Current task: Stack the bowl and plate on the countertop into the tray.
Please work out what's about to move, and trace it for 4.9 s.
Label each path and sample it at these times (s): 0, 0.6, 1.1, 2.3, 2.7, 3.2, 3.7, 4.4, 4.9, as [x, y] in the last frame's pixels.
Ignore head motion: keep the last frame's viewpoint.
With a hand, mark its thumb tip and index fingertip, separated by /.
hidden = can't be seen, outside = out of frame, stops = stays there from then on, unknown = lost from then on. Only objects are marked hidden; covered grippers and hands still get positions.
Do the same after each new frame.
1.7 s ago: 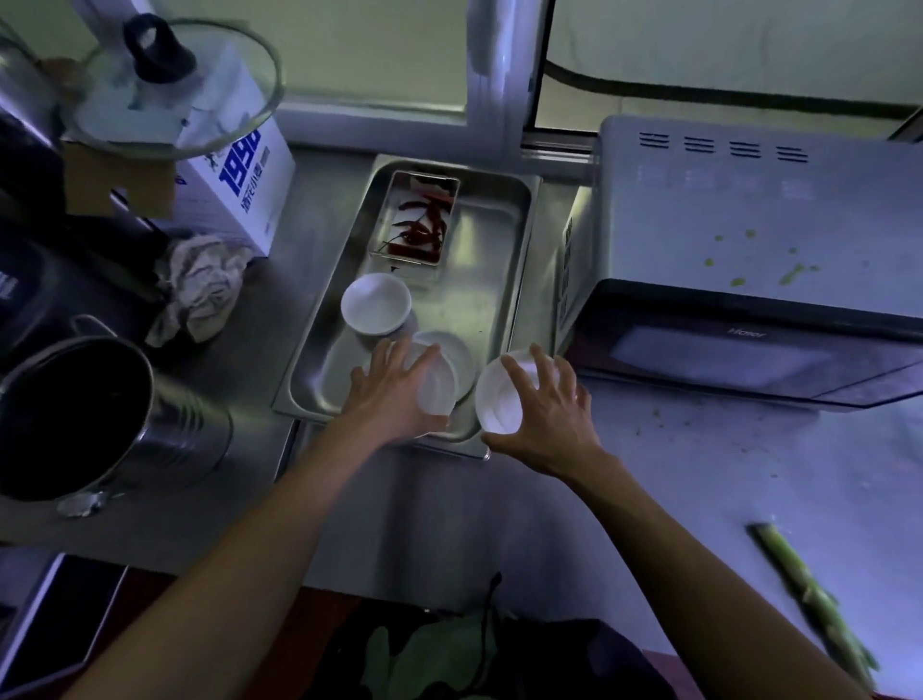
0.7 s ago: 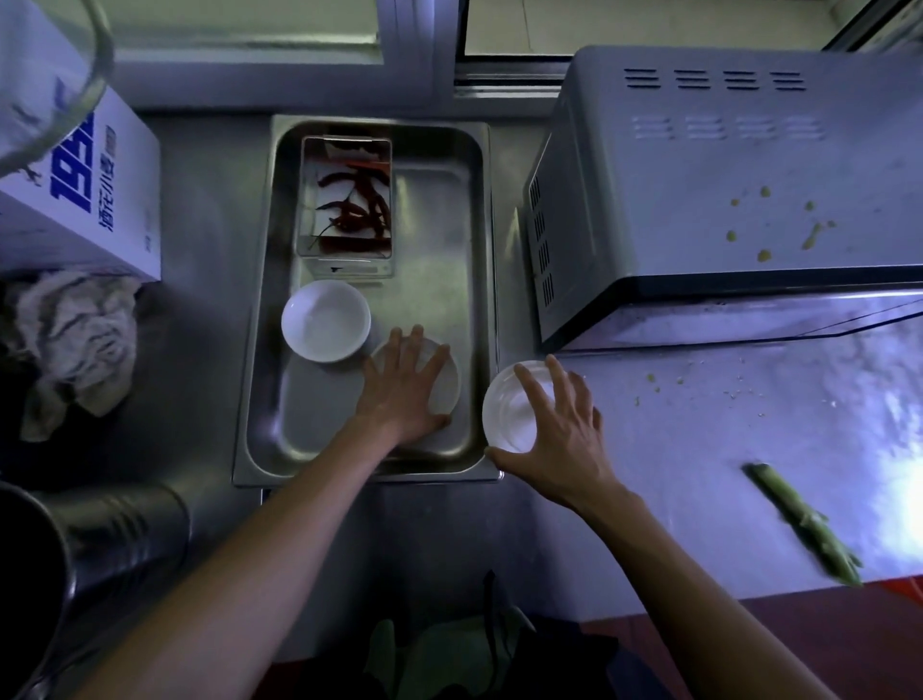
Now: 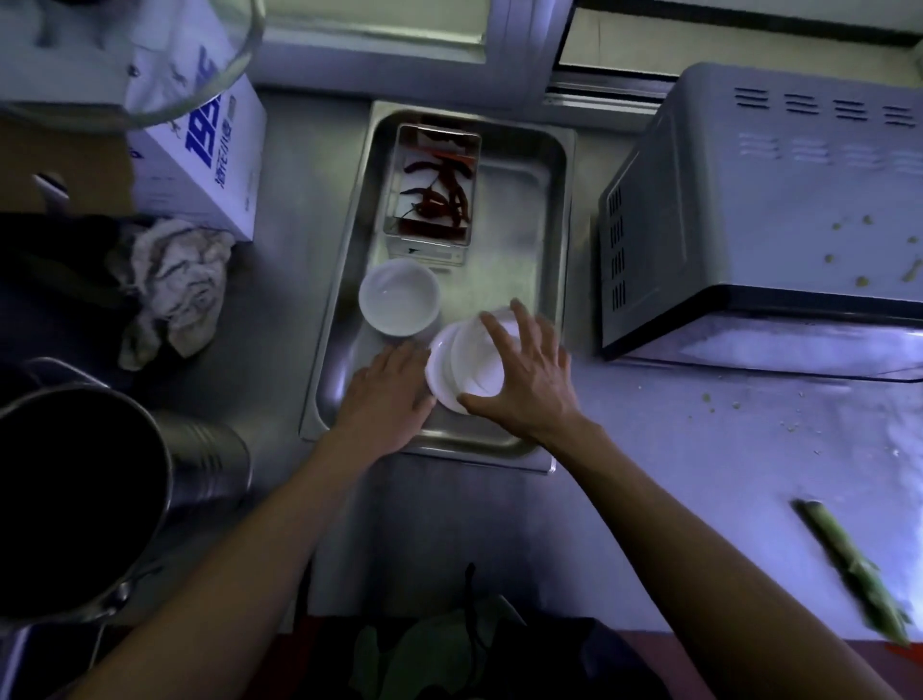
small white plate: [493, 357] [466, 362] [468, 366] [489, 384] stops
left hand: [432, 395]/[427, 348] [390, 399]/[386, 366] [403, 406]/[400, 381] outside/[908, 697] outside outside outside outside outside
right hand: [459, 404]/[488, 315] [435, 400]/[452, 326] [437, 403]/[459, 334] outside outside outside outside outside outside

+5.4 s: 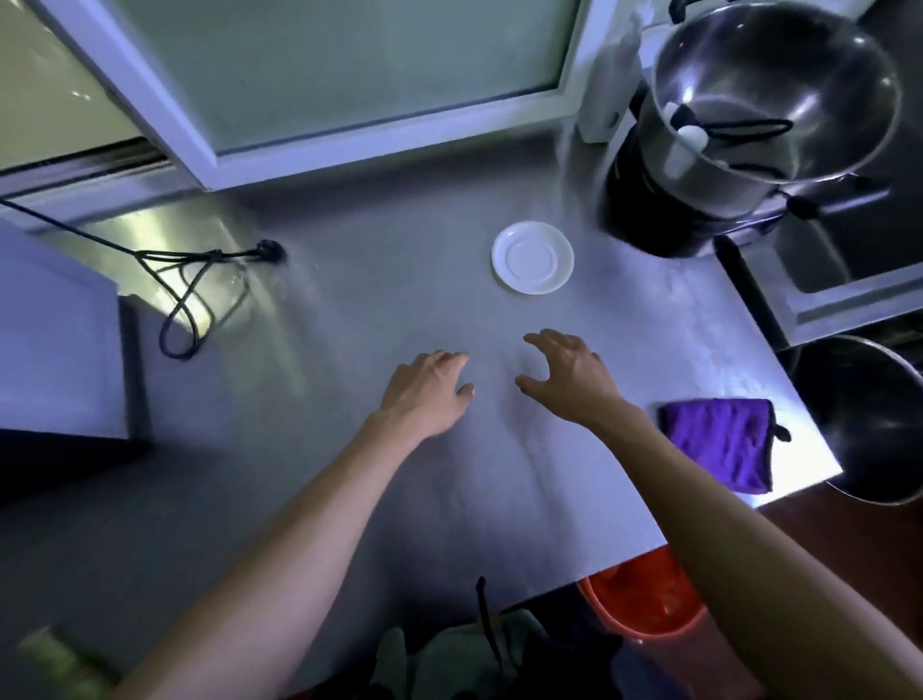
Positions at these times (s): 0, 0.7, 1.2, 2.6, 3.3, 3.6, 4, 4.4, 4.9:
small white plate: [532, 257] [532, 257] [527, 267] [247, 613] [140, 659] [144, 616] [122, 596] outside outside
green vegetable stalk: [83, 686] [83, 686] [83, 686] [83, 686] [83, 686] [75, 668] [72, 653] outside outside
left hand: [470, 381]/[463, 351] [482, 300]/[472, 294] [481, 301]/[470, 290] outside outside [96, 688]/[69, 660] [85, 692]/[70, 648] outside outside
right hand: [520, 377]/[529, 333] [511, 298]/[517, 237] [505, 307]/[509, 238] [258, 697]/[204, 592] outside/[99, 643] [151, 694]/[109, 601] [121, 670]/[89, 576] outside outside

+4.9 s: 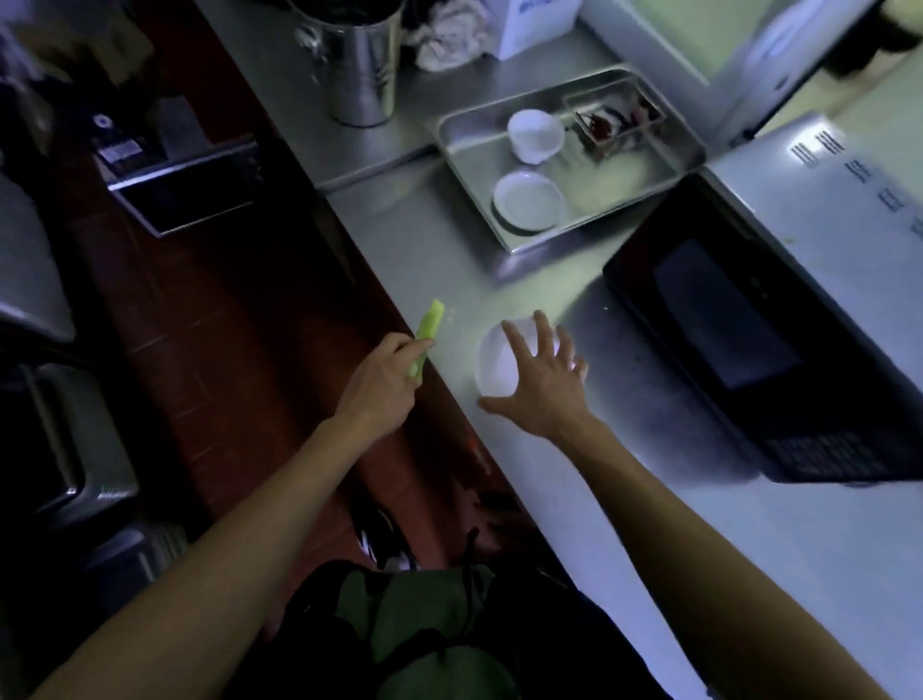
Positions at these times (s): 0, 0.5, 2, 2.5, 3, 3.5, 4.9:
small white plate: [518, 362] [474, 277] [531, 189] [528, 201] stops
green vegetable stalk: [424, 341] [397, 246] [523, 128] [530, 123] [527, 152] [546, 168] [522, 153]
left hand: [412, 373]/[428, 335] [385, 283]/[405, 246] [494, 152]/[525, 137] [500, 147]/[531, 135] [509, 170]/[536, 163] [533, 186]/[546, 184] [516, 224]/[542, 221]
right hand: [477, 401]/[509, 318] [436, 316]/[475, 241] [496, 197]/[550, 164] [488, 197]/[542, 176] [518, 192]/[555, 173] [537, 202]/[556, 186] [521, 258]/[560, 253]

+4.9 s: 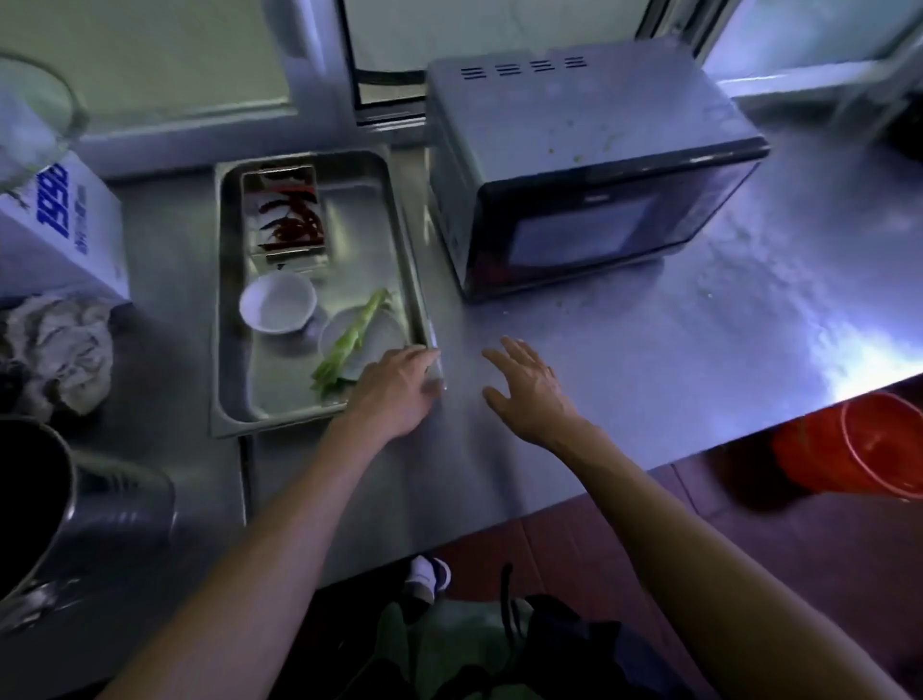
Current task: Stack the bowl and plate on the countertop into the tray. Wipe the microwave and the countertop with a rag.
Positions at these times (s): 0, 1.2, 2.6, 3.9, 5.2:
left hand: [440, 380]/[437, 348] [865, 508]/[864, 478] outside outside outside
right hand: [486, 389]/[488, 346] [913, 578]/outside outside outside outside

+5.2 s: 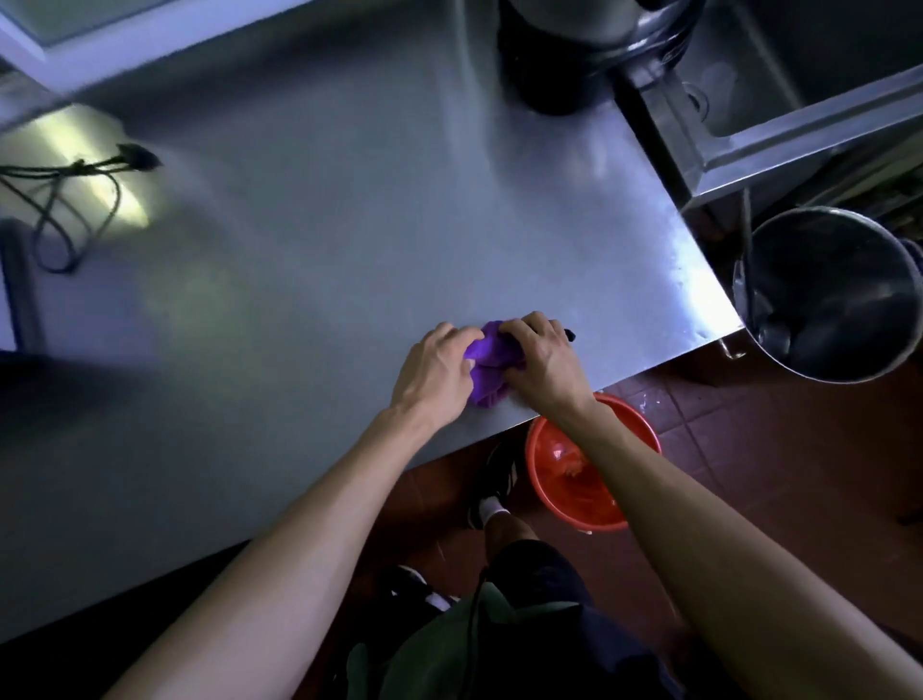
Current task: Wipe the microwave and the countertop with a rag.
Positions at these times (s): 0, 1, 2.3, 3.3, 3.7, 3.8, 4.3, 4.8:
purple rag: [493, 361] outside outside outside outside outside outside outside
left hand: [464, 359]/[479, 333] outside outside outside outside outside outside outside
right hand: [516, 373]/[506, 333] [23, 626]/outside outside outside outside outside outside outside

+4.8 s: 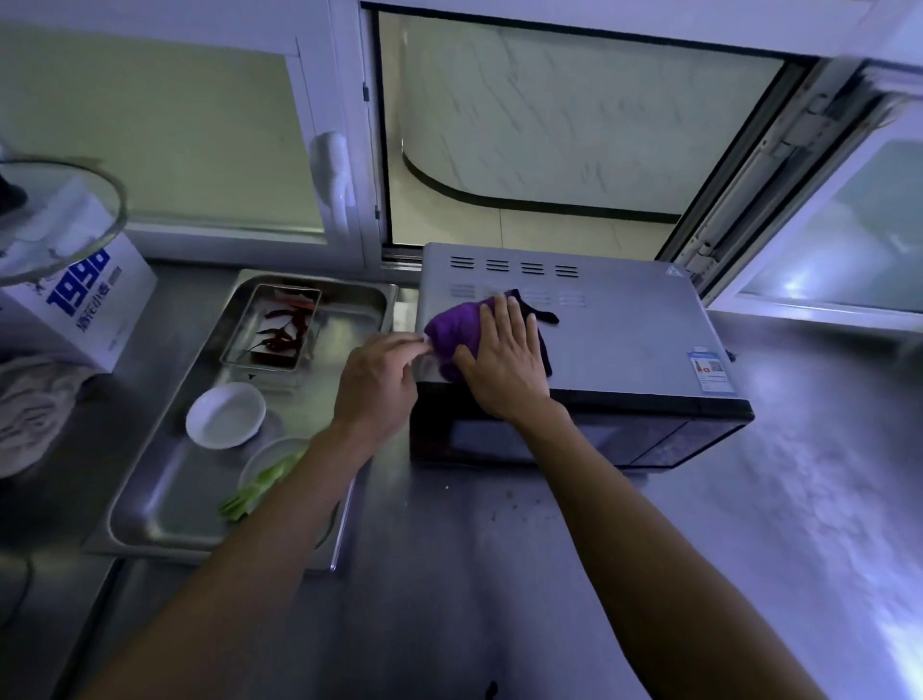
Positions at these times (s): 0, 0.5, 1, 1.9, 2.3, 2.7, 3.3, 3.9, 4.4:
purple rag: [476, 336] [631, 343] [677, 336] [493, 300] [442, 323] [458, 328] [455, 268] [494, 264] [627, 282]
left hand: [398, 362]/[423, 345] [564, 354]/[566, 344] [606, 343]/[611, 337] [411, 340]/[425, 341] [375, 344]/[393, 342] [386, 338]/[401, 336] [420, 307]/[416, 296] [448, 300]/[449, 290] [589, 318]/[583, 301]
right hand: [458, 343]/[489, 301] [622, 350]/[649, 313] [666, 342]/[691, 307] [463, 307]/[488, 270] [415, 340]/[441, 290] [429, 339]/[455, 290] [430, 273]/[456, 237] [476, 270]/[499, 234] [606, 286]/[628, 255]

